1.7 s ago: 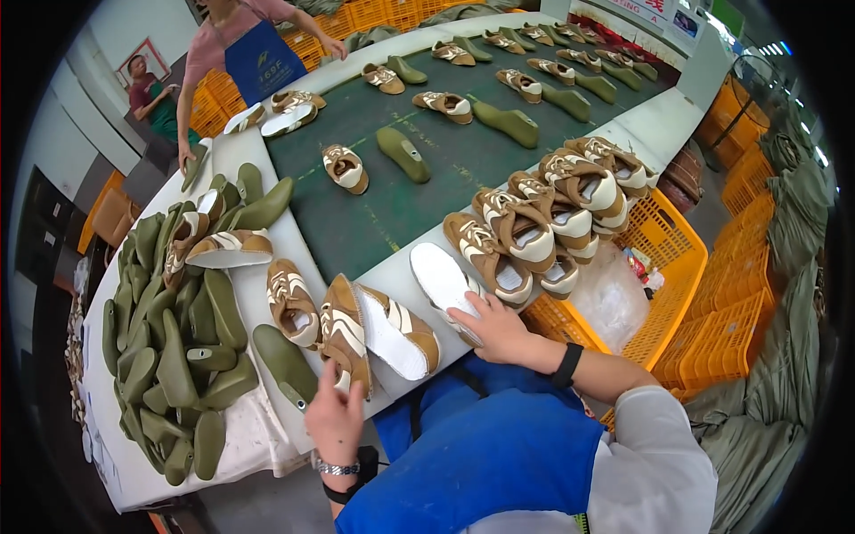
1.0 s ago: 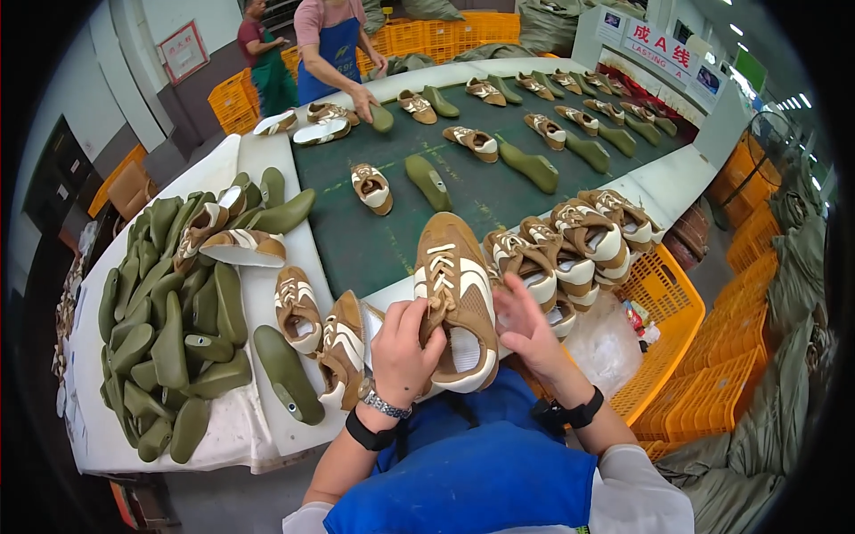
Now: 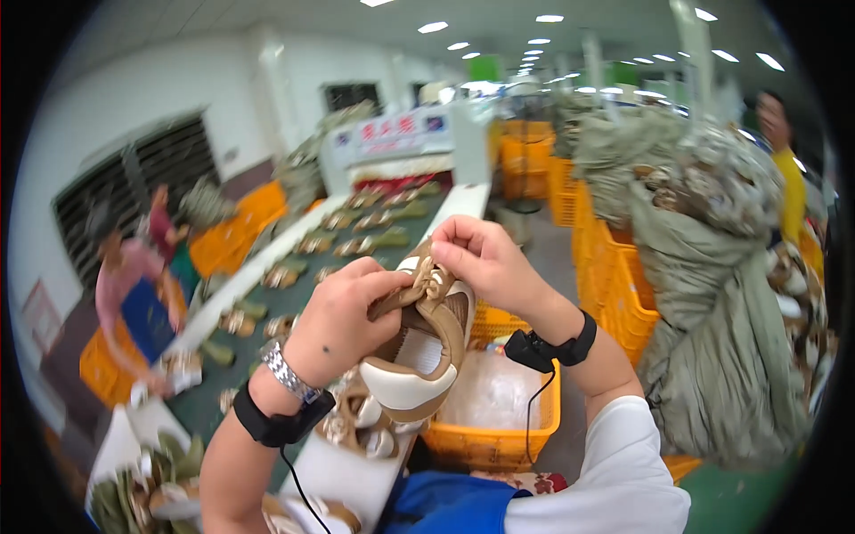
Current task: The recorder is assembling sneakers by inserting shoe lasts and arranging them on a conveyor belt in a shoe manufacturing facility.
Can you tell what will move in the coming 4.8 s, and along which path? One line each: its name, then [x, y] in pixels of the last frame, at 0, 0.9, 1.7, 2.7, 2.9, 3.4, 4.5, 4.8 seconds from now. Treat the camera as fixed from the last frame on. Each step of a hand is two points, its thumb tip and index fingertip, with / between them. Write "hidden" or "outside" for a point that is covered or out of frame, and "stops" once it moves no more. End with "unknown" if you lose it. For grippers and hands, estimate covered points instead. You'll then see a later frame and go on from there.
brown and white sneaker: [421, 334] [331, 434] [258, 500] [262, 494] [264, 495] [276, 459] [319, 469] [323, 476]
green shoe last: outside outside outside outside outside outside [215, 470] [242, 457]
left hand: [392, 313]/[408, 282] [316, 445]/[310, 434] [260, 525]/[251, 520] [278, 532]/[276, 522] [279, 520]/[276, 513] [275, 533]/[242, 516] [215, 490]/[199, 474] [240, 468]/[224, 456]
right hand: [431, 249]/[430, 253] [324, 454]/[289, 405] [273, 516]/[264, 512] [282, 491]/[272, 487] [286, 498]/[270, 496] [329, 504]/[327, 491] [354, 500]/[349, 485] [358, 511]/[354, 496]

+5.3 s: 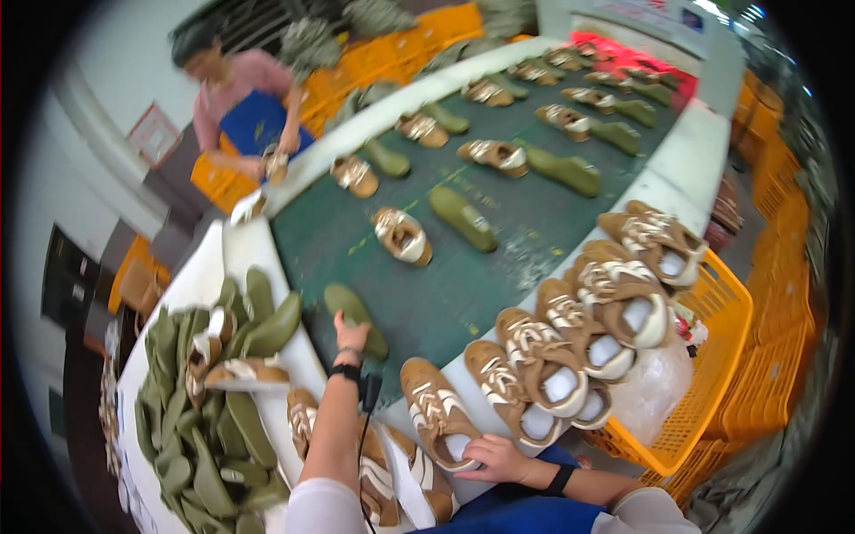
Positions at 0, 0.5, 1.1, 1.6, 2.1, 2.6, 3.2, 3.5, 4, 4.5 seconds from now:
brown and white sneaker: [440, 414] [455, 470] outside outside [425, 476] [427, 456] [298, 303] [295, 313] [297, 346] [297, 346]
brown and white sneaker: [377, 481] [377, 481] [377, 481] [377, 481] [362, 478] [364, 474] [375, 472] [375, 476] [322, 484] outside
green shoe last: [355, 320] [398, 283] stops
left hand: [359, 327]/[331, 312] [412, 509]/[416, 483] [413, 512]/[368, 494] [407, 514]/[391, 500] [398, 513]/[361, 498] [409, 516]/[390, 505] [415, 521]/[399, 507] [412, 524]/[396, 510] [398, 520]/[374, 510] outside
right hand: [454, 474]/[462, 459] [445, 473]/[455, 453] outside [442, 494]/[427, 491] [471, 437]/[453, 425] [484, 454]/[488, 440] [338, 316]/[334, 304] [332, 329]/[330, 318] [352, 506]/[317, 480] outside

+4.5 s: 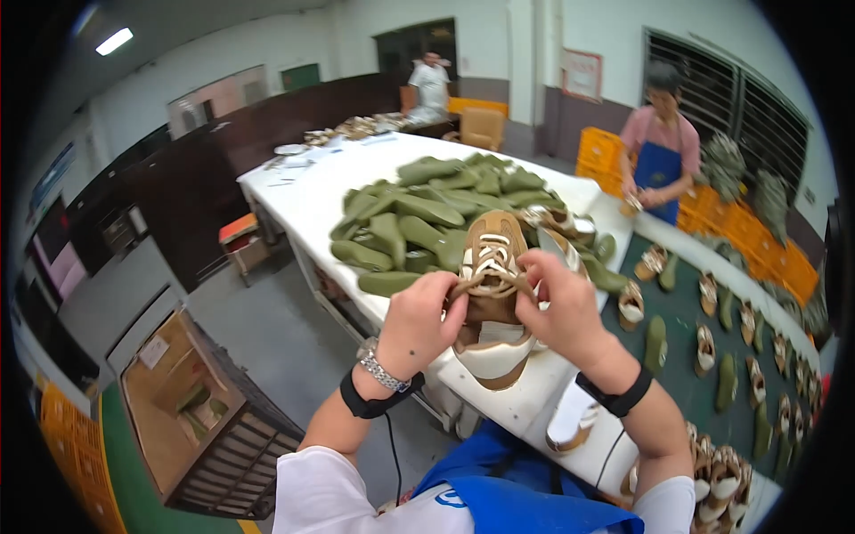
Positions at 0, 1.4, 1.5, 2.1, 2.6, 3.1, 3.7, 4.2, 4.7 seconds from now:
brown and white sneaker: [492, 294] [626, 435] [626, 427] [629, 421] stops
brown and white sneaker: [556, 330] [556, 330] [554, 328] [629, 343] [624, 351] [631, 338] [626, 353] [628, 367] [631, 351]
left hand: [464, 298]/[455, 285] [531, 374]/[532, 360] [529, 362]/[535, 340] [581, 394]/[584, 382] [604, 374]/[610, 345] [614, 348]/[623, 334] [616, 354]/[624, 338] [606, 355]/[621, 341] [627, 371]/[626, 366]
right hand: [522, 295]/[523, 261] [639, 442]/[636, 428] [635, 444]/[633, 430] [616, 380]/[643, 348] [627, 375]/[641, 348] [636, 373]/[642, 342] [630, 380]/[630, 351] [625, 376]/[626, 366] [632, 370]/[644, 344]

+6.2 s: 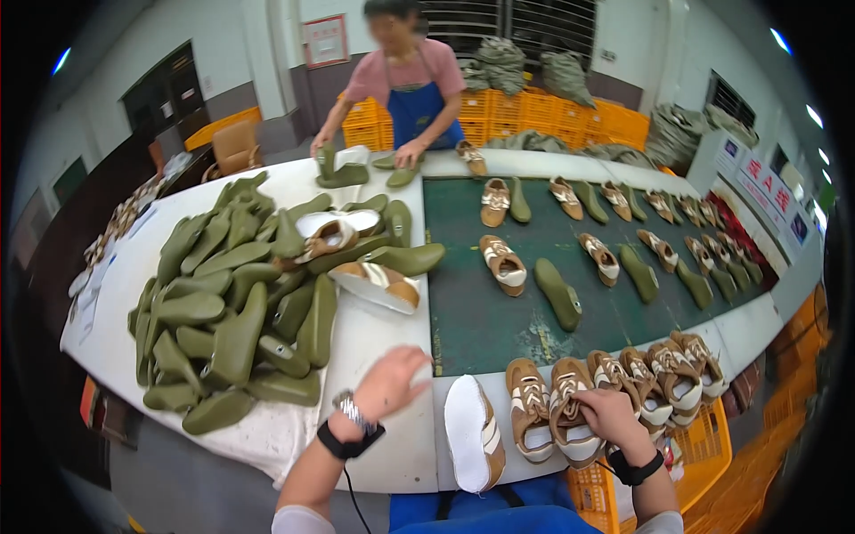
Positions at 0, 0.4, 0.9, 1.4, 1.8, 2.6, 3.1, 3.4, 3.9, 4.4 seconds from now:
brown and white sneaker: [574, 409] [567, 408] [574, 394] [569, 411] [569, 410] [571, 407] [567, 407] [567, 383] [500, 413] [525, 441]
brown and white sneaker: [375, 287] [362, 287] [429, 384] [451, 380] [451, 380] [451, 380] [444, 378] [433, 407] [431, 423] [431, 423]
green shoe last: [405, 259] [405, 259] [405, 259] [405, 259] [401, 278] [449, 303] [462, 316] stops
left hand: [429, 384]/[432, 358] [408, 314]/[408, 295] [423, 433]/[416, 410] [404, 311]/[399, 295] [388, 293]/[369, 275] [445, 305]/[424, 298] [422, 413]/[425, 366] [424, 440]/[421, 398] [516, 489]/[506, 438] [471, 474]/[464, 429]
right hand: [586, 405]/[581, 393] [574, 416]/[572, 401] [588, 406]/[587, 391] [576, 419]/[573, 405] [573, 425]/[571, 410] [572, 424]/[572, 408] [582, 416]/[580, 401] [586, 414]/[591, 395] [520, 439]/[524, 416] [558, 468]/[556, 447]

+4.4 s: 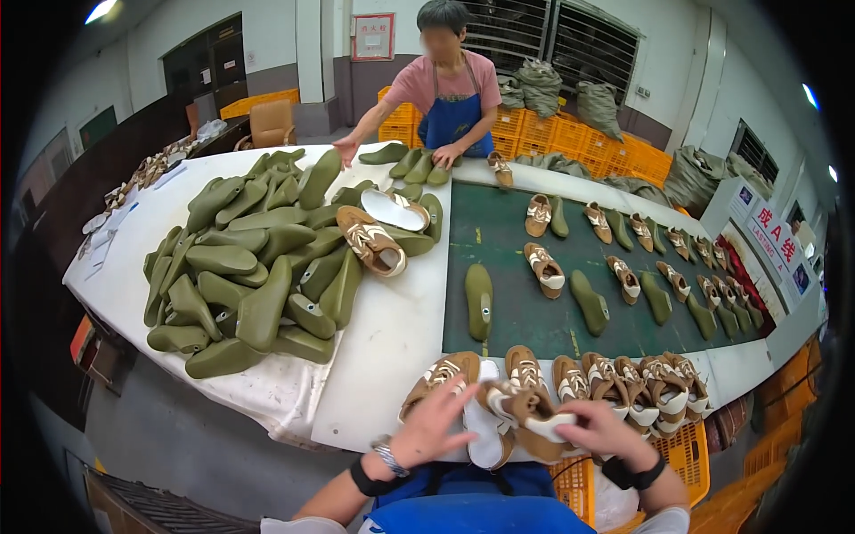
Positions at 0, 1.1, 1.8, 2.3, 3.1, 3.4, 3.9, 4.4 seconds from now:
brown and white sneaker: [528, 414] [469, 258] [483, 253] stops
brown and white sneaker: [438, 383] [438, 383] [438, 383] [438, 383] [438, 383] [438, 383] [421, 376] [418, 402]
brown and white sneaker: [370, 240] [370, 240] [370, 240] [396, 248] [566, 334] [564, 397] [568, 385] [568, 385]
green shoe last: [478, 300] [478, 300] [488, 302] [518, 303] stops
left hand: [476, 435]/[478, 388] [369, 335]/[398, 313] [364, 324]/[387, 303] [374, 315]/[397, 299] [378, 309]/[389, 295] [418, 367]/[416, 340] [418, 403]/[392, 364] [397, 421]/[382, 387]
right hand: [557, 435]/[557, 419] [465, 269]/[464, 265] [485, 308]/[493, 296] [408, 279]/[423, 253] [578, 370]/[582, 354] [571, 426]/[585, 418] [493, 454]/[508, 436] [505, 435]/[512, 416]

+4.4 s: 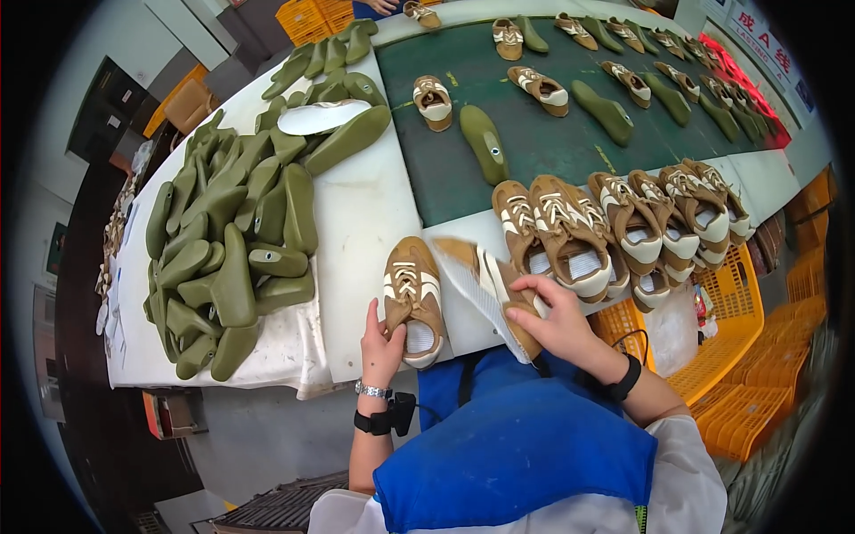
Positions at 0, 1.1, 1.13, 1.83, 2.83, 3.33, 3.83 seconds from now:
brown and white sneaker: [488, 296] [501, 264] [501, 264] [494, 272] [483, 230] [480, 244] [473, 224]
brown and white sneaker: [413, 300] [427, 267] [427, 269] [423, 296] [433, 238] [433, 238] hidden
left hand: [402, 329]/[373, 299] [409, 305]/[402, 291] [408, 304]/[402, 290] [406, 315]/[399, 308] [466, 277]/[458, 258] [429, 265]/[423, 255] [466, 291]/[467, 255]
right hand: [510, 317]/[512, 288] [443, 304]/[429, 288] [444, 306]/[430, 294] [534, 341]/[526, 309] [508, 281]/[502, 262] [509, 304]/[492, 306] [484, 282]/[472, 266]

